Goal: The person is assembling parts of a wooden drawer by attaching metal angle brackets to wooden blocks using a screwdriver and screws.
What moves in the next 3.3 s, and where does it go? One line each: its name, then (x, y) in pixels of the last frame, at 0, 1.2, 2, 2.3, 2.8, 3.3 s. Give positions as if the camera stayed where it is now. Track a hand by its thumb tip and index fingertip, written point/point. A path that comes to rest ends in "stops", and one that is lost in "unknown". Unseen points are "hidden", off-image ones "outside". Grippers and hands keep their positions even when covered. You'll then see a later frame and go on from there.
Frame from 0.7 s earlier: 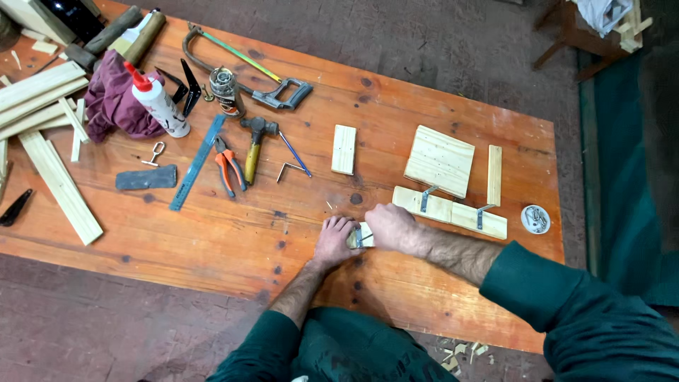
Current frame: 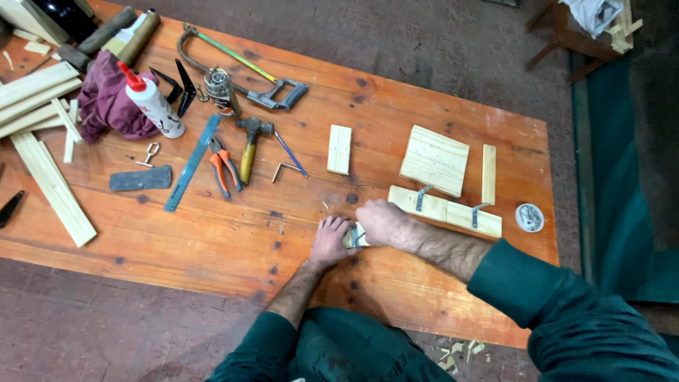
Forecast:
small wooden block with metal angle bracket: (355, 237) (353, 238) (366, 235) (368, 234) (428, 243) (456, 257)
screwdriver with black and green handle: (365, 233) hidden (418, 258) (414, 264) (429, 277) (429, 277)
left hand: (357, 250)/(355, 226) (357, 251)/(355, 227) (359, 253)/(356, 230) (371, 250)/(358, 231) (418, 263)/(413, 232) (446, 273)/(448, 238)
right hand: (369, 233)/(368, 225) (371, 235)/(370, 236) (421, 272)/(423, 260) (416, 279)/(419, 270) (435, 262)/(452, 236) (461, 273)/(466, 243)

